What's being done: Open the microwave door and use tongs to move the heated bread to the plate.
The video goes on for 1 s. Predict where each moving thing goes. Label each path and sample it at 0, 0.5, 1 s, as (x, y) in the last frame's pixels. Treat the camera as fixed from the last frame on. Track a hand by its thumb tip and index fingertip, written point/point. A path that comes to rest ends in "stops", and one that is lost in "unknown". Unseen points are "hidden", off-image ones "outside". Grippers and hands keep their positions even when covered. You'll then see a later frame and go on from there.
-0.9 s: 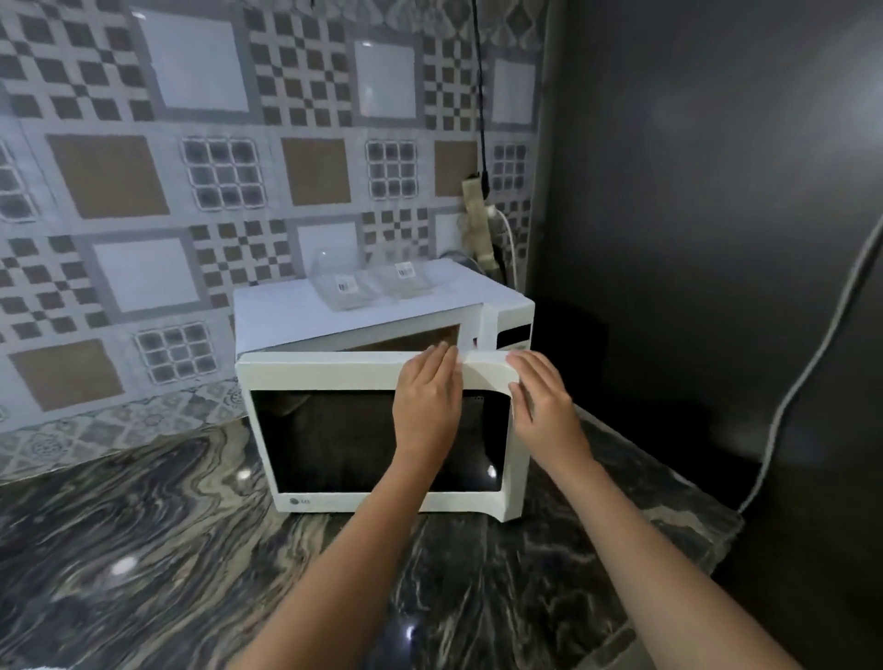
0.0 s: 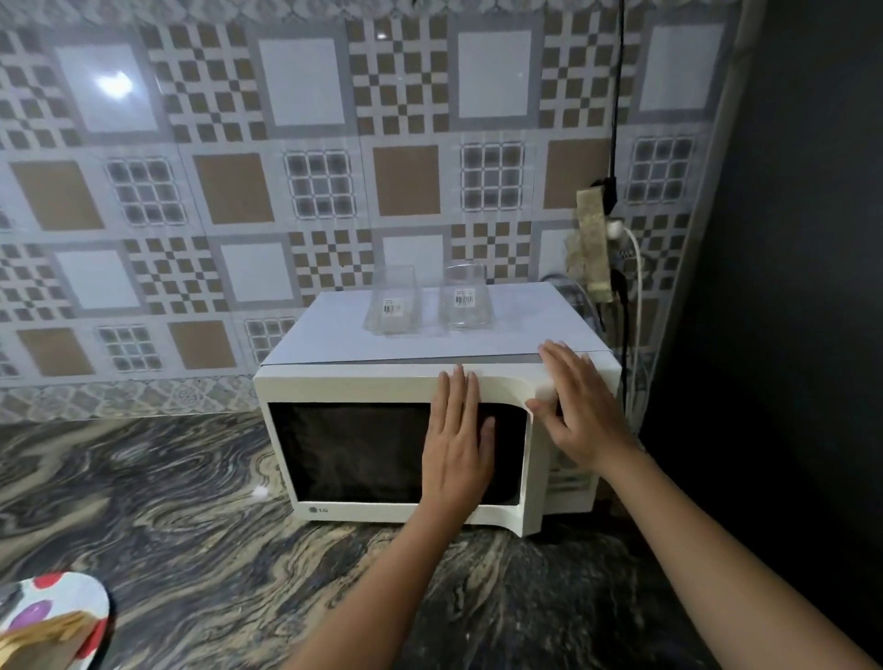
left hand: (488, 415)/(465, 373) (532, 446)/(532, 466) (532, 439)/(532, 454)

